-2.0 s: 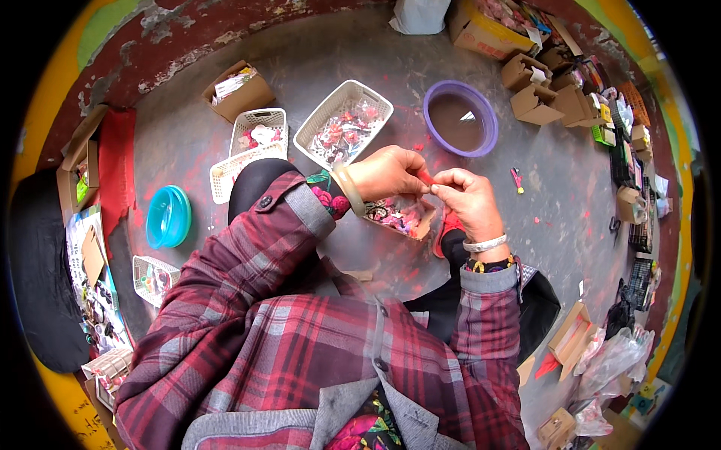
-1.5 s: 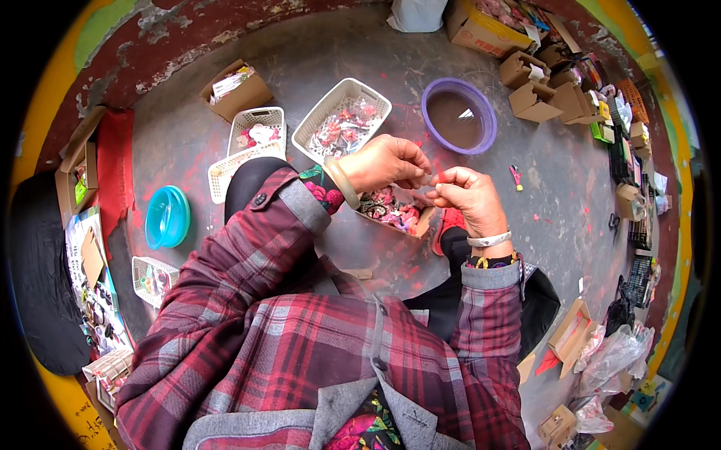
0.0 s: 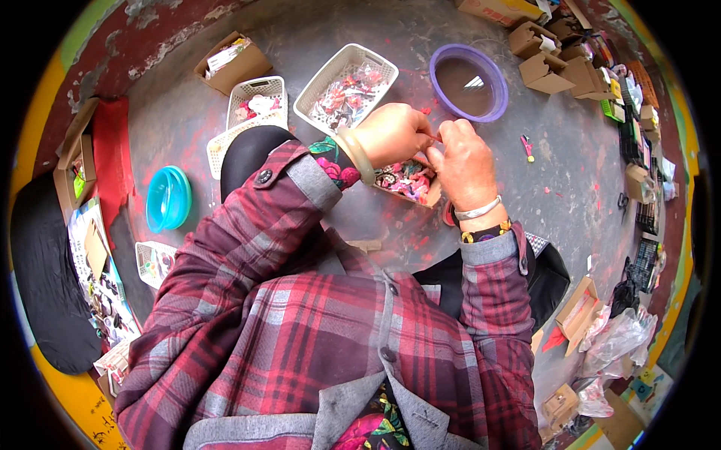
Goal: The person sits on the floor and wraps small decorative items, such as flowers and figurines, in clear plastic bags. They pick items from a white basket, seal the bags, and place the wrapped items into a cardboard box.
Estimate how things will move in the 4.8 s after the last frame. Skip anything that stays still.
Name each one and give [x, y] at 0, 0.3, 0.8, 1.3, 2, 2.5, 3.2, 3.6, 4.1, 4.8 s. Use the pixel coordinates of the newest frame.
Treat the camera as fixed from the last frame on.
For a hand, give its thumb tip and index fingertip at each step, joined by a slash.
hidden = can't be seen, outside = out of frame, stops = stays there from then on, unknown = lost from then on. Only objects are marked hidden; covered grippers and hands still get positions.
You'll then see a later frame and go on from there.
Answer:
clear plastic bag: [435, 138] [427, 122] [415, 101] [402, 103] [414, 101] [415, 104] [433, 133] [433, 134] stops
pink and white flower hair tie: hidden hidden hidden hidden [436, 142] [470, 131] [443, 142] stops
left hand: [425, 140]/[423, 138] [406, 123]/[403, 120] [396, 107]/[389, 103] [390, 110]/[385, 108] [395, 104]/[391, 102] [400, 112]/[396, 110] [419, 142]/[414, 137] [418, 143]/[419, 136] [422, 141]/[427, 136] [427, 131]/[425, 113]
right hand: [434, 149]/[444, 138] [442, 132]/[449, 119] [396, 171]/[400, 174] [390, 168]/[395, 172] [436, 151]/[428, 140] [468, 136]/[460, 119] [461, 144]/[460, 137] [449, 145]/[448, 139] [450, 143]/[448, 136] [444, 140]/[441, 138]

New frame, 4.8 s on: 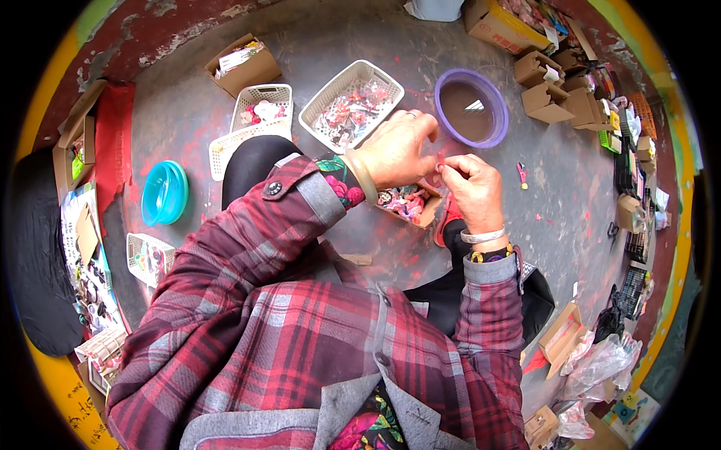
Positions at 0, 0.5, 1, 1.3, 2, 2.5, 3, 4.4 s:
clear plastic bag: [438, 164] [429, 156] [443, 139] [438, 147] [432, 150] [437, 173] [439, 160] [442, 166]
left hand: [430, 157]/[430, 139] [428, 155]/[411, 156] [437, 147]/[422, 143] [426, 150]/[416, 147] [425, 159]/[415, 157] [427, 167]/[422, 163] [430, 161]/[420, 161] [438, 170]/[431, 167]

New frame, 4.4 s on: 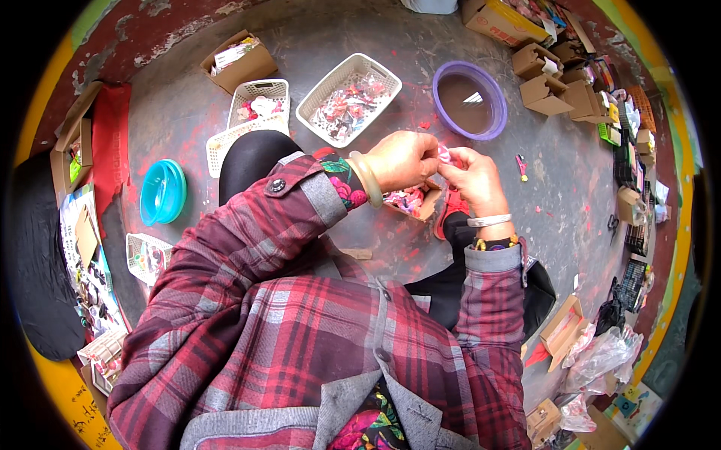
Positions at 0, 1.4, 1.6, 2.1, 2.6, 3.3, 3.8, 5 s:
clear plastic bag: [440, 157] [441, 156] [444, 158] [442, 158] [445, 154] [450, 159] [450, 162] [460, 131]
left hand: [436, 162]/[430, 159] [430, 157]/[425, 157] [432, 158]/[427, 160] [439, 155]/[435, 161] [441, 155]/[436, 162] [445, 158]/[443, 161] [444, 160]/[442, 163] [446, 129]/[455, 137]
right hand: [440, 162]/[444, 158] [450, 163]/[450, 153] [448, 165]/[450, 147] [455, 160]/[456, 156] [455, 162]/[453, 147] [458, 156]/[460, 154] [464, 158]/[461, 153] [462, 140]/[454, 132]

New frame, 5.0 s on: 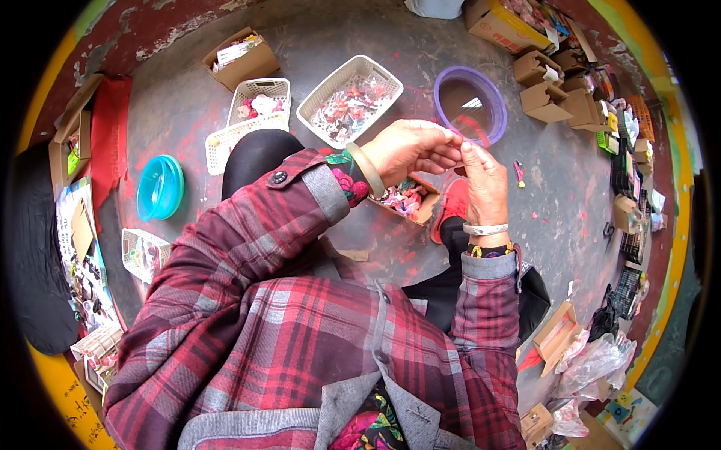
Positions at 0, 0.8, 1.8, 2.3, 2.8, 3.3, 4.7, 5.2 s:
clear plastic bag: [462, 137] [456, 144] [454, 151] [450, 152] [451, 149] [449, 152] [417, 130] [420, 134]
pink and white flower hair tie: hidden [444, 156] [443, 161] [443, 164] [440, 162] hidden [408, 135] [408, 144]
left hand: [448, 135]/[457, 143] [446, 134]/[454, 146] [450, 139]/[454, 153] [444, 135]/[455, 149] [444, 140]/[453, 145] [448, 157]/[452, 154] [410, 114]/[417, 116] [413, 114]/[422, 117]
right hand: [464, 145]/[455, 138] [476, 153]/[489, 132] [445, 174]/[451, 157] [462, 156]/[465, 152] [470, 149]/[473, 140] [457, 154]/[460, 152] [461, 144]/[461, 143] [424, 184]/[421, 182]

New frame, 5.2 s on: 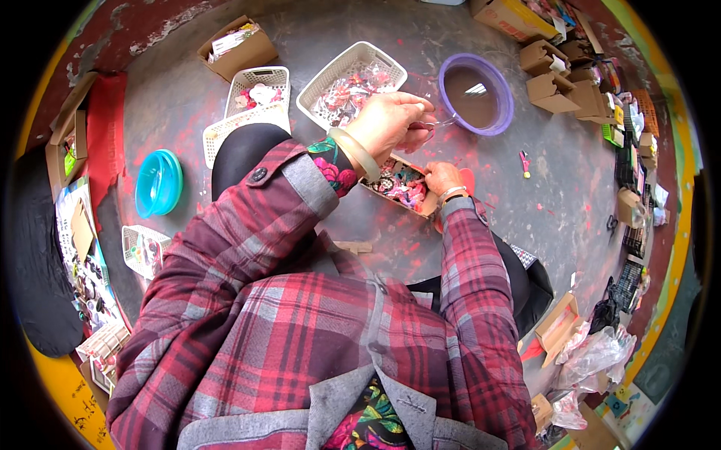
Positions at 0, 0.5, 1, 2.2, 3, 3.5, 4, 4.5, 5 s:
clear plastic bag: [428, 126] [430, 128] [444, 141] [447, 148] [444, 138] [443, 157] [444, 161] [448, 154] [444, 152]
pink and white flower hair tie: [416, 137] [422, 139] [437, 150] [444, 154] [441, 144] [439, 164] [442, 171] [444, 165] [442, 161]
left hand: [422, 106]/[430, 109] [425, 108]/[436, 112] [442, 110]/[454, 116] [443, 110]/[451, 111] [456, 123]/[459, 111] [458, 137]/[454, 138] [459, 123]/[451, 131] [446, 124]/[445, 133] [453, 125]/[449, 133]
right hand: [430, 175]/[426, 172] [472, 139]/[472, 144] [473, 133]/[471, 128] [483, 142]/[475, 134] [472, 139]/[470, 136] [473, 148]/[470, 145] [478, 143]/[472, 145] [482, 129]/[470, 138] [484, 126]/[470, 134]

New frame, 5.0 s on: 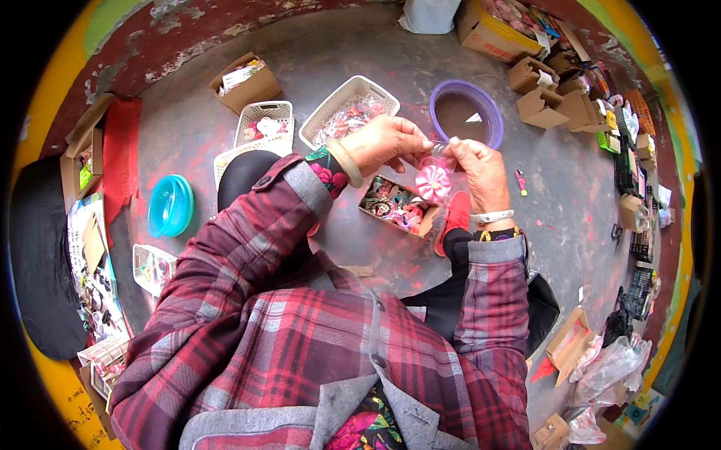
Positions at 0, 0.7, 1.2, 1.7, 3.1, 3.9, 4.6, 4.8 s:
clear plastic bag: [434, 173] [383, 127] [355, 105] stops
pink and white flower hair tie: [433, 182] [383, 129] [355, 103] stops
clear plastic bag: hidden hidden hidden hidden hidden hidden [255, 158] [249, 128]
left hand: [427, 140]/[426, 149] [326, 129]/[322, 129] [343, 150]/[339, 141] [272, 38]/[275, 48] [261, 160]/[260, 157] [267, 166]/[259, 164] [255, 156]/[254, 160] [256, 125]/[260, 130]
right hand: [457, 139]/[447, 148] [469, 144]/[458, 150] [464, 150]/[455, 157] [451, 147]/[445, 153] [416, 171]/[414, 178] [410, 176]/[408, 182] [404, 178]/[403, 186] [402, 176]/[400, 183]

